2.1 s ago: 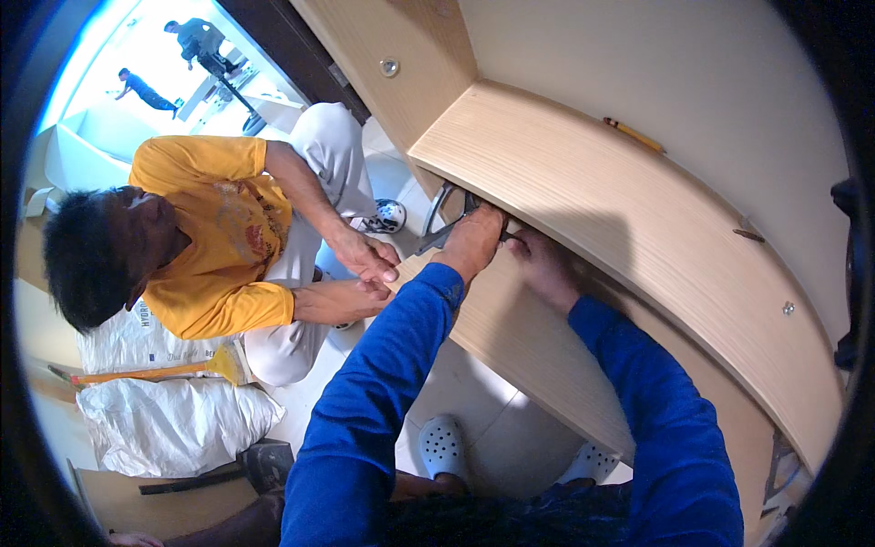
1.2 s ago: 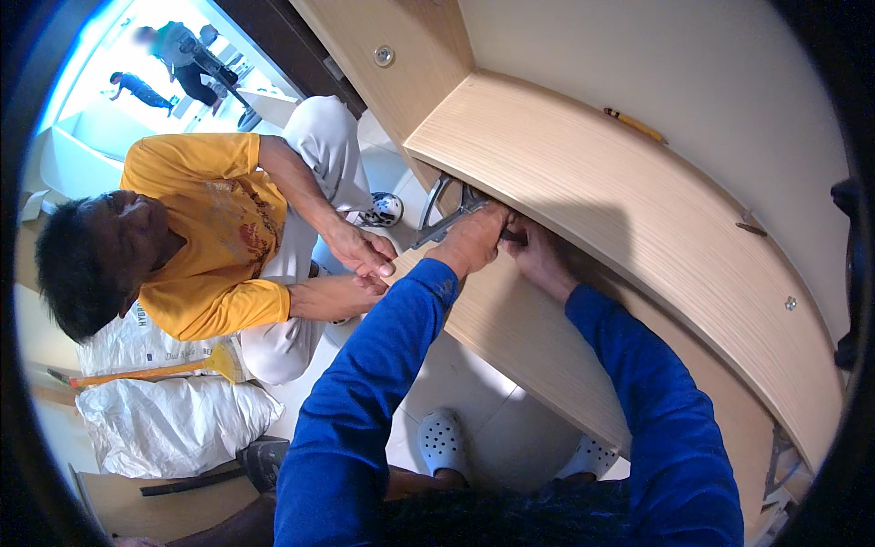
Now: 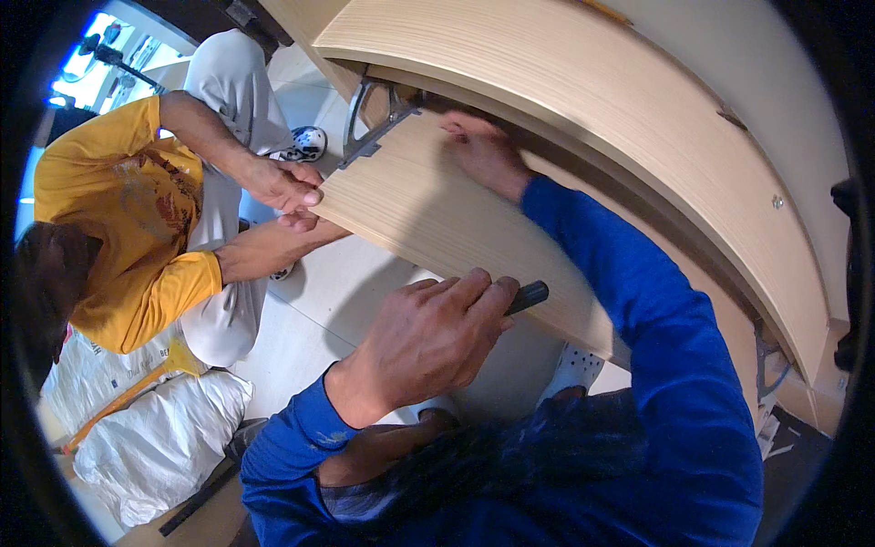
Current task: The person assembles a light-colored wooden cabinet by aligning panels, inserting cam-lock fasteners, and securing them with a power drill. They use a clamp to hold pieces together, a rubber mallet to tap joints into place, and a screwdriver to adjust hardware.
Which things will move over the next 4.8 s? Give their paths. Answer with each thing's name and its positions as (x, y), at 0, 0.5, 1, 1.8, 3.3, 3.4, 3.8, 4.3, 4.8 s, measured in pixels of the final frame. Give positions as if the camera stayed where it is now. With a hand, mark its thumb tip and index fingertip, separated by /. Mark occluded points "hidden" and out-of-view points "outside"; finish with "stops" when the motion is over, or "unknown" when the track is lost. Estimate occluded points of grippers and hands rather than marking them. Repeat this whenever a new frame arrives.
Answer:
black-handled screwdriver: (520, 298) (490, 287) (451, 319) hidden hidden hidden (414, 350) (747, 328) (742, 311)
two-panel wooden shelf with gray brackets: (526, 246) (526, 246) (526, 246) (560, 235) (538, 224) (537, 223) (544, 240) stops
left hand: (493, 324)/(512, 287) (475, 313)/(481, 282) (443, 326)/(445, 325) (435, 213)/(464, 202) (450, 214)/(465, 213) (442, 215)/(460, 214) (432, 335)/(429, 307) (748, 320)/(744, 317) (743, 305)/(738, 302)
right hand: (448, 138)/(442, 127) (387, 120)/(401, 118) (384, 123)/(392, 120) (386, 122)/(390, 118) (521, 5)/outside (530, 33)/(524, 3) (657, 435)/(655, 430) (729, 419)/(704, 423) (740, 415)/(726, 425)

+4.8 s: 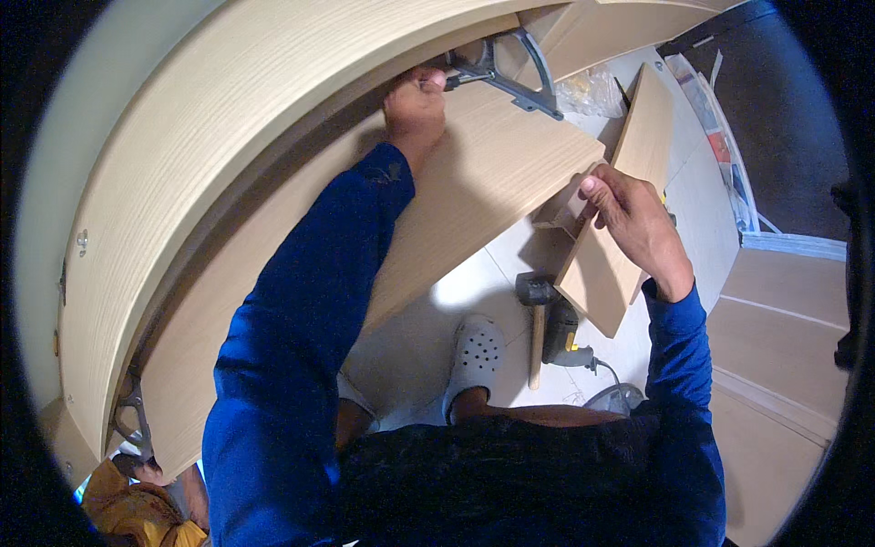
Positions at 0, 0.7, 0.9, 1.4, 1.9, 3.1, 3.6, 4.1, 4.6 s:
black-handled screwdriver: (453, 82) (454, 85) (454, 89) (454, 88) (454, 87) (454, 85) (458, 88) (458, 81) (437, 94)
left hand: (440, 79)/(439, 83) (452, 91)/(438, 87) (456, 96)/(444, 88) (452, 96)/(440, 93) (454, 90)/(441, 87) (448, 84)/(441, 79) (455, 95)/(448, 84) (463, 91)/(445, 90) (425, 94)/(416, 96)
right hand: (584, 179)/(594, 200) (583, 157)/(592, 180) (573, 92)/(580, 100) (533, 92)/(537, 97) (536, 94)/(536, 93) (536, 94)/(535, 92) (546, 86)/(549, 62) (466, 91)/(457, 82) (445, 93)/(434, 80)

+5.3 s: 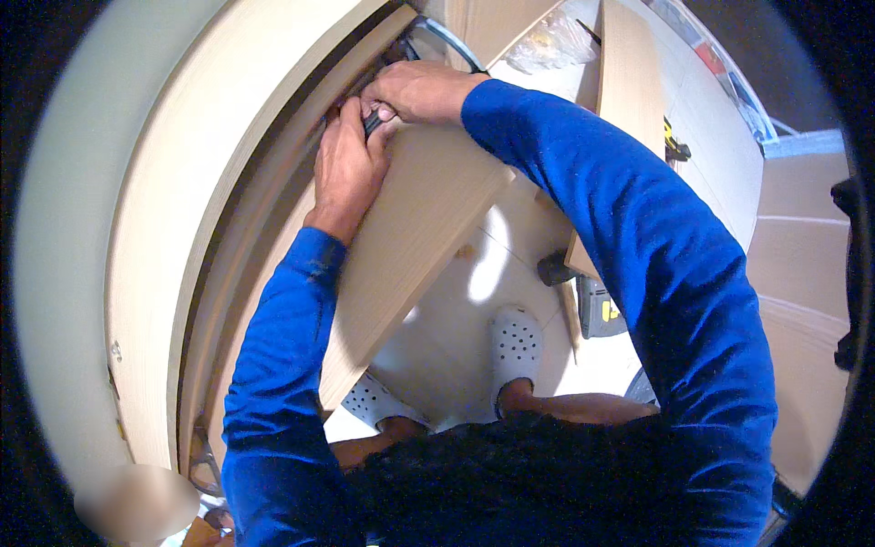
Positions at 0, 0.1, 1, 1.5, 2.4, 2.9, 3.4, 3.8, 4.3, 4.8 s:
black-handled screwdriver: (373, 120) (376, 115) (376, 112) (382, 105) (373, 112) (372, 109) (407, 98) (403, 96) (381, 112) (326, 282)
left hand: (373, 108)/(368, 115) (369, 112)/(365, 121) (373, 115)/(363, 120) (374, 114)/(361, 122) (369, 118)/(354, 117) (376, 110)/(360, 108) (401, 107)/(390, 105) (394, 103)/(388, 100) (368, 120)/(370, 117) (275, 314)/(258, 276)
right hand: (384, 111)/(376, 106) (385, 112)/(373, 102) (394, 110)/(379, 97) (390, 101)/(381, 89) (379, 102)/(378, 101) (377, 105)/(378, 102) (445, 65)/(420, 51) (484, 86)/(451, 72) (471, 103)/(449, 84) (476, 52)/(474, 63)

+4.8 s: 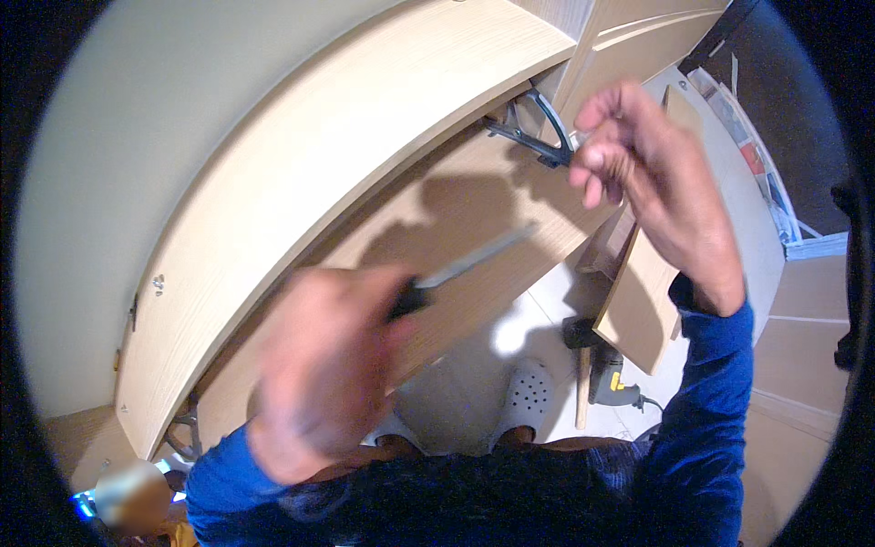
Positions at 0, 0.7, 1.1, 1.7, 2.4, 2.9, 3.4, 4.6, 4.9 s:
black-handled screwdriver: (421, 287) (226, 189) stops
two-panel wooden shelf with gray brackets: (410, 253) (410, 253) (410, 253) (474, 265) (455, 269) (391, 300) (365, 326) (381, 396) (356, 411)
small metal pivot pin: (577, 141) (384, 63) (382, 62) (382, 62) (382, 62) (382, 62) hidden hidden hidden
small metal pivot pin: hidden hidden hidden hidden (454, 246) (343, 79) stops
left hand: (389, 298)/(388, 261) (231, 213)/(216, 195) (499, 140)/(497, 145) (512, 130)/(499, 137) (426, 257)/(419, 254) (320, 92)/(298, 111) (243, 468)/(267, 439) (299, 492)/(301, 472) (317, 487)/(324, 473)
right hand: (591, 144)/(586, 151) (398, 61)/(400, 34) (599, 228)/(576, 239) (486, 288)/(473, 268) (488, 286)/(472, 262) (499, 281)/(477, 266) (504, 270)/(481, 255) (571, 336)/(575, 341) (578, 321)/(568, 315)

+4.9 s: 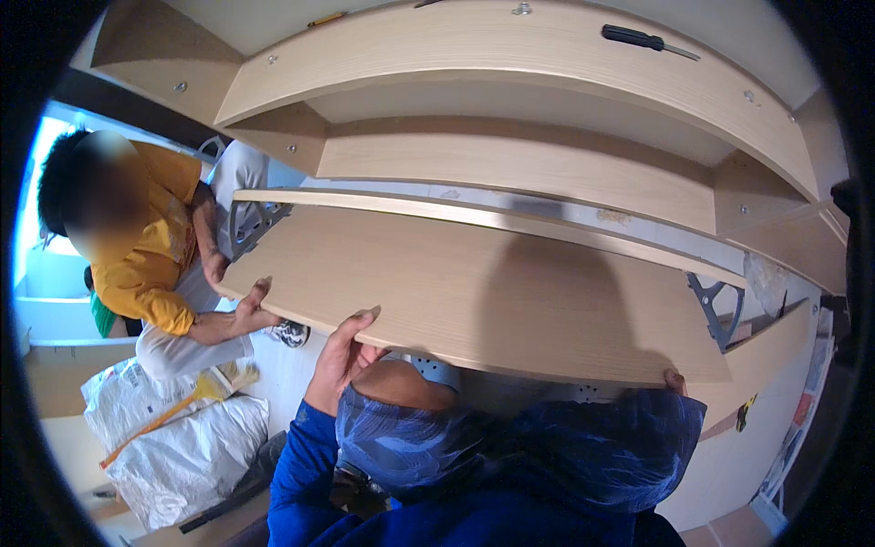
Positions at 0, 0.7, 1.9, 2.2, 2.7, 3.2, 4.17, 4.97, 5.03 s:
two-panel wooden shelf with gray brackets: (472, 280) (481, 278) (493, 269) (493, 274) (493, 280) (500, 277) stops
left hand: (363, 315)/(378, 308) (376, 298)/(385, 292) (393, 299)/(410, 303) (419, 312)/(430, 321) (349, 155)/(346, 163) (362, 127)/(357, 122) (352, 127)/(349, 124) (270, 116)/(276, 116) (249, 106)/(255, 106)
right hand: (669, 369)/(658, 360) (650, 358)/(643, 343) (641, 365)/(626, 355) (635, 361)/(620, 358) (629, 358)/(617, 363) (625, 414)/(624, 412) (609, 422)/(611, 415) (611, 395)/(611, 384) (610, 394)/(611, 383)

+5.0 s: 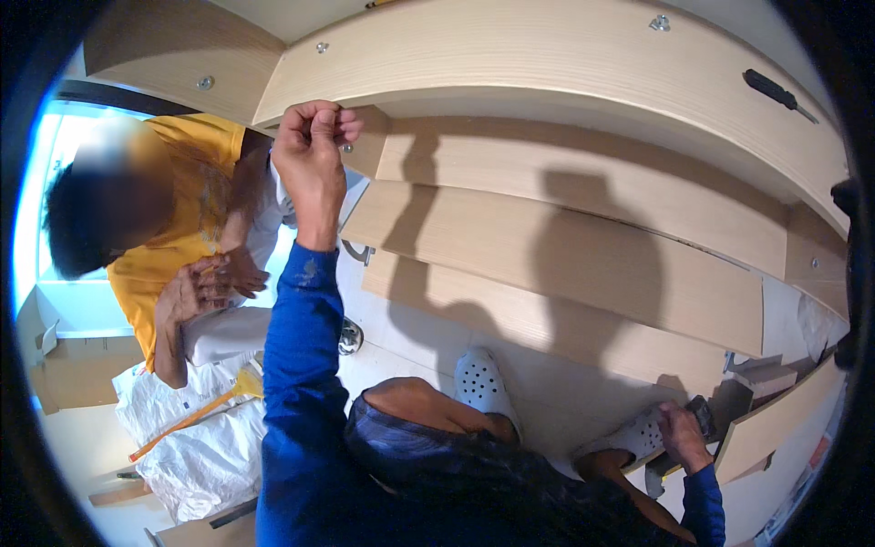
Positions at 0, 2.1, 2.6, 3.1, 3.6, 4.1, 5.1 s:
right hand: (663, 421)/(665, 410) (783, 238)/(781, 239) (778, 235)/(779, 238) (676, 469)/(672, 452) (656, 447)/(660, 445) (760, 478)/(756, 474) (662, 440)/(683, 438)

